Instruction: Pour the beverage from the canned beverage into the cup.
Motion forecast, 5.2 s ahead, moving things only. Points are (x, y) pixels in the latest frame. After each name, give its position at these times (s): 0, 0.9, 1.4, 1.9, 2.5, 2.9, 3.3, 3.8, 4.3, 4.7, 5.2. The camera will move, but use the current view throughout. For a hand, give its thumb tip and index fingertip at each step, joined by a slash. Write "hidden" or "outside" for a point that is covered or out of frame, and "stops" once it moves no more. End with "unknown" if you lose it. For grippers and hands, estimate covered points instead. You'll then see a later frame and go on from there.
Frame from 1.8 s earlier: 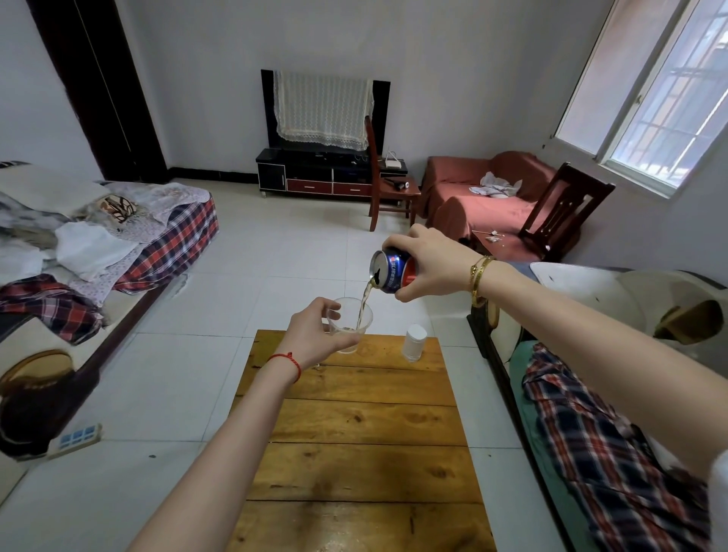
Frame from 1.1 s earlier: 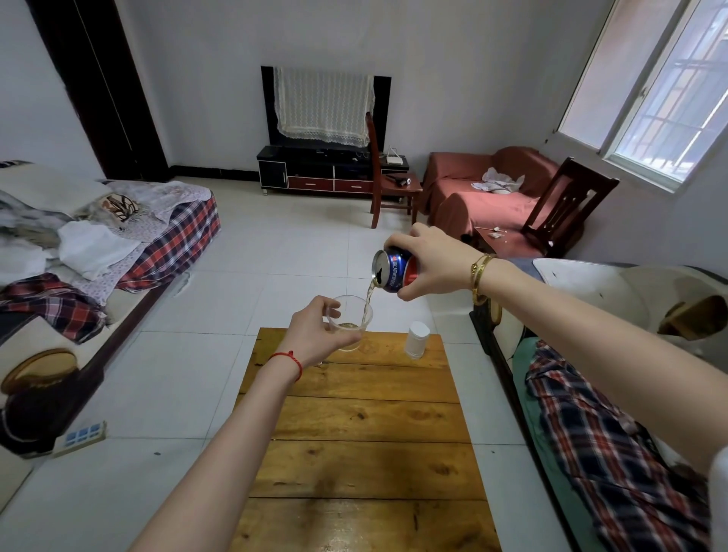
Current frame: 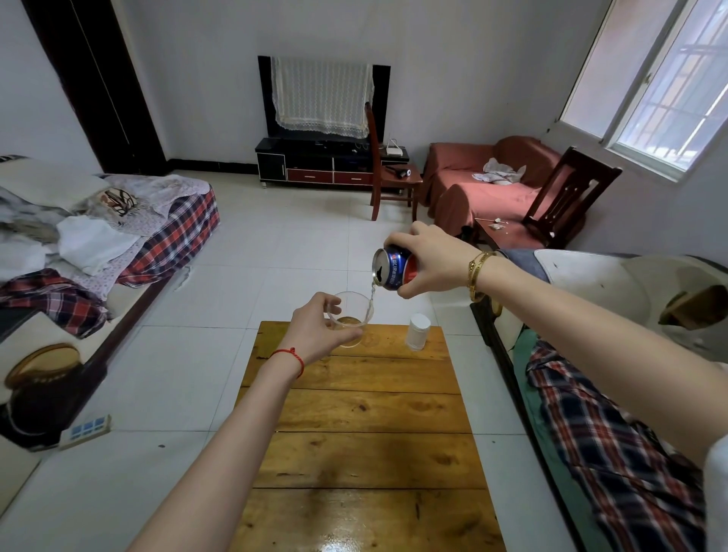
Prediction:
blue Pepsi can: (396, 267) (390, 271) (389, 270) (390, 268) (394, 265) (397, 264) (401, 266) (403, 271) (399, 289) (399, 294) (410, 362)
clear plastic cup: (349, 319) (349, 321) (348, 322) (348, 319) (351, 315) (356, 315) (358, 317) (362, 322) (360, 329) (350, 329) (338, 376)
left hand: (365, 329)/(339, 300) (365, 332)/(340, 302) (363, 334)/(339, 303) (365, 332)/(340, 301) (366, 327)/(342, 296) (371, 327)/(347, 296) (373, 329)/(349, 298) (377, 334)/(352, 304) (375, 342)/(350, 311) (366, 343)/(340, 313) (352, 390)/(332, 365)
right hand: (396, 293)/(385, 250) (390, 296)/(380, 252) (390, 296)/(378, 251) (391, 293)/(378, 245) (395, 289)/(382, 243) (400, 287)/(387, 241) (404, 290)/(390, 243) (406, 293)/(390, 247) (403, 310)/(387, 265) (392, 316)/(392, 275) (398, 373)/(411, 348)

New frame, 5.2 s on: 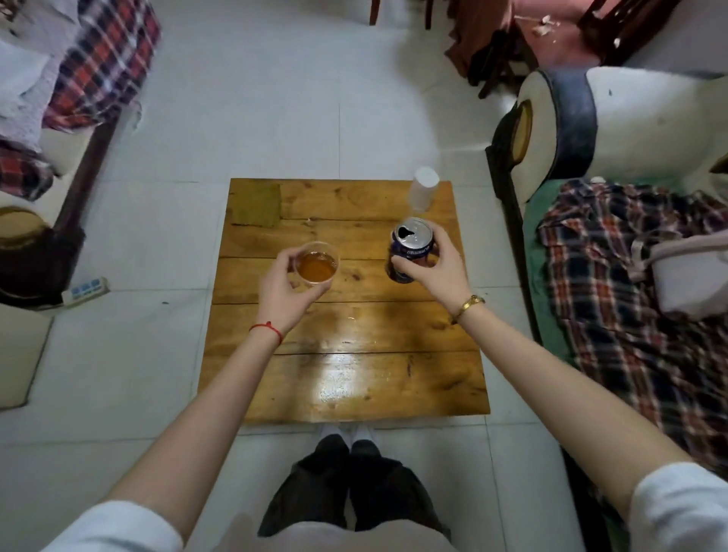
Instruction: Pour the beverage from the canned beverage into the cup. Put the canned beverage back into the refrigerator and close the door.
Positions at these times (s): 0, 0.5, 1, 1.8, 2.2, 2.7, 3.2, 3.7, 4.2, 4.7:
blue Pepsi can: (411, 247) (400, 305) (395, 313) (394, 314) (393, 316) (385, 304) (368, 319) (351, 404) outside outside
clear plastic cup: (315, 266) (318, 307) (319, 317) stops
left hand: (334, 283)/(308, 250) (331, 320)/(313, 297) (334, 329)/(315, 308) (364, 336)/(370, 336) (373, 324)/(380, 328) (357, 317)/(367, 322) (333, 337)/(350, 339) (321, 441)/(341, 427) outside outside
right hand: (394, 262)/(414, 227) (386, 316)/(403, 295) (381, 322)/(399, 301) (388, 328)/(403, 308) (388, 331)/(405, 310) (384, 321)/(401, 289) (372, 345)/(387, 299) (367, 436)/(361, 374) outside outside

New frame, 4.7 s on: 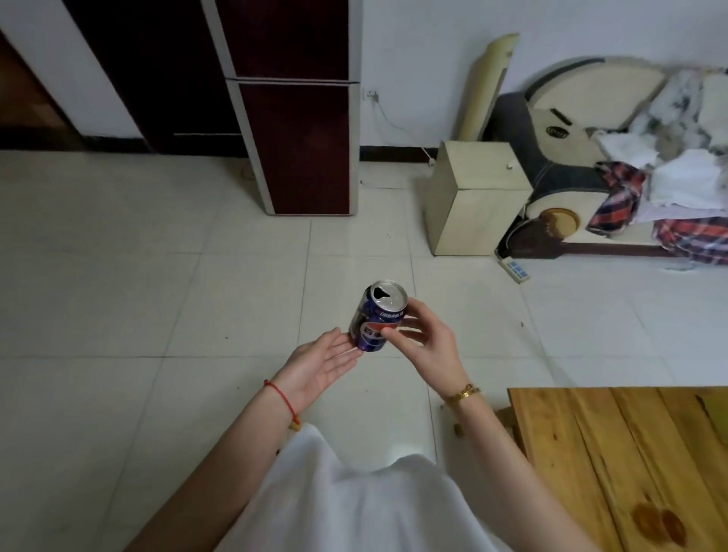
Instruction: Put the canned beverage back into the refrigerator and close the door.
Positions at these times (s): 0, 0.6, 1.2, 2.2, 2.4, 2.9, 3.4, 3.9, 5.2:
blue Pepsi can: (379, 315) (258, 207) (202, 100) (135, 28) (137, 16) outside outside outside outside
dark red upper refrigerator door: (284, 39) (284, 39) (284, 39) (284, 39) (284, 39) (284, 39) outside outside outside
left hand: (342, 331)/(351, 340) (233, 229)/(250, 241) (184, 125)/(200, 136) (137, 56)/(138, 51) (148, 43)/(145, 31) (158, 18)/(149, 9) (153, 9)/outside (146, 1)/outside (180, 7)/outside
right hand: (382, 331)/(395, 301) (260, 214)/(273, 195) (205, 104)/(213, 91) (134, 32)/(148, 26) (138, 23)/(153, 18) outside outside outside outside

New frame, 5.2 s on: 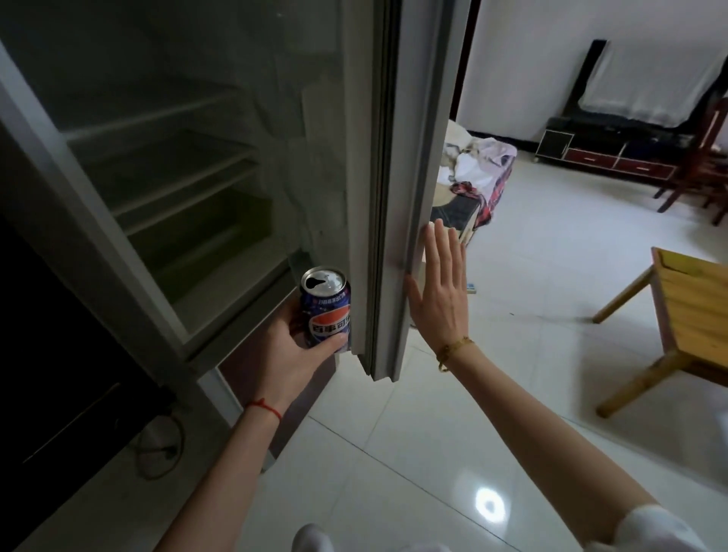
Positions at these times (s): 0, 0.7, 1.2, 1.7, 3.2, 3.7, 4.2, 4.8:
blue Pepsi can: (325, 307) (474, 251) (497, 212) (508, 158) (486, 98) (485, 104) stops
dark red upper refrigerator door: (381, 171) (405, 148) (391, 138) (376, 118) (382, 102) (394, 107) (429, 106) (466, 120)
left hand: (344, 342)/(320, 298) (480, 280)/(454, 249) (502, 238)/(476, 213) (512, 183)/(492, 161) (493, 116)/(463, 107) (492, 137)/(473, 116) (520, 161)/(499, 139) (503, 195)/(474, 173)
right hand: (412, 267)/(435, 229) (508, 221)/(522, 181) (521, 175)/(533, 151) (520, 139)/(524, 129) (507, 113)/(499, 114) (507, 122)/(502, 118) (526, 135)/(520, 127) (531, 174)/(529, 164)

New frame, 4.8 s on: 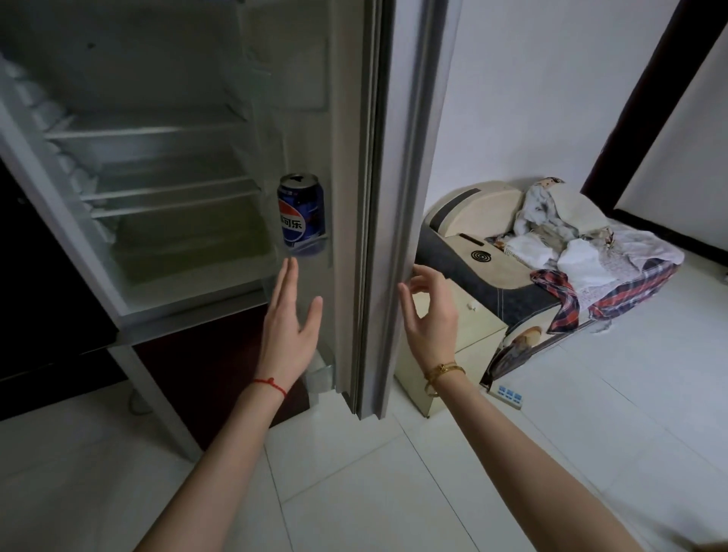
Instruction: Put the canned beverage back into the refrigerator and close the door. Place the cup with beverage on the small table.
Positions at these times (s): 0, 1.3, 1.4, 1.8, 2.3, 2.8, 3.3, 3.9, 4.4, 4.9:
dark red upper refrigerator door: (347, 193) (57, 153) (55, 135) (43, 112) (48, 110) (27, 140) (27, 140) (27, 140) (27, 140) hidden
left hand: (321, 294)/(294, 255) (56, 299)/(40, 272) (44, 294)/(32, 267) (20, 266)/(3, 243) (24, 242)/(3, 218) (15, 254)/outside outside (79, 336)/(97, 298) (215, 418)/(247, 383) outside
right hand: (404, 284)/(412, 270) (87, 279)/(83, 231) (75, 269)/(68, 221) (43, 244)/(36, 201) (42, 223)/(36, 179) (35, 226)/(39, 183) (56, 293)/(77, 254) (131, 344)/(174, 310) (262, 474)/(314, 448) outside

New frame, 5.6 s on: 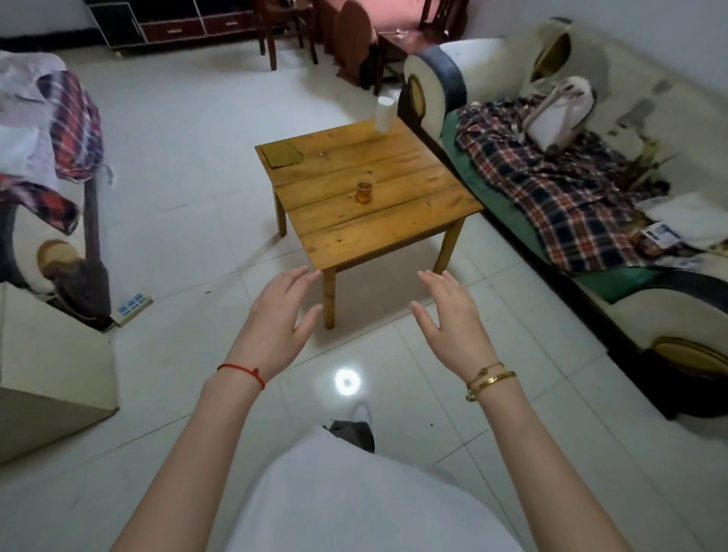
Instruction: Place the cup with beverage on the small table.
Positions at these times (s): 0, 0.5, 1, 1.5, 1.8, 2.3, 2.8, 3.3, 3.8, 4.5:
clear plastic cup: (364, 190) (364, 190) (364, 190) (364, 190) (364, 190) (364, 190) (364, 190) (367, 171) (379, 150) (331, 178)
left hand: (319, 303)/(317, 270) (388, 187)/(384, 167) (416, 132)/(403, 119) (387, 129)/(375, 121) (365, 143)/(352, 135) (371, 188)/(347, 179) (372, 191)/(358, 184) (377, 171)/(362, 163) (393, 149)/(373, 142) (349, 172)/(319, 172)
right hand: (414, 302)/(420, 272) (461, 187)/(466, 171) (469, 125)/(464, 116) (428, 123)/(423, 120) (411, 127)/(408, 133) (386, 178)/(381, 185) (374, 191)/(369, 193) (375, 172)/(372, 177) (390, 153)/(390, 151) (339, 172)/(343, 177)

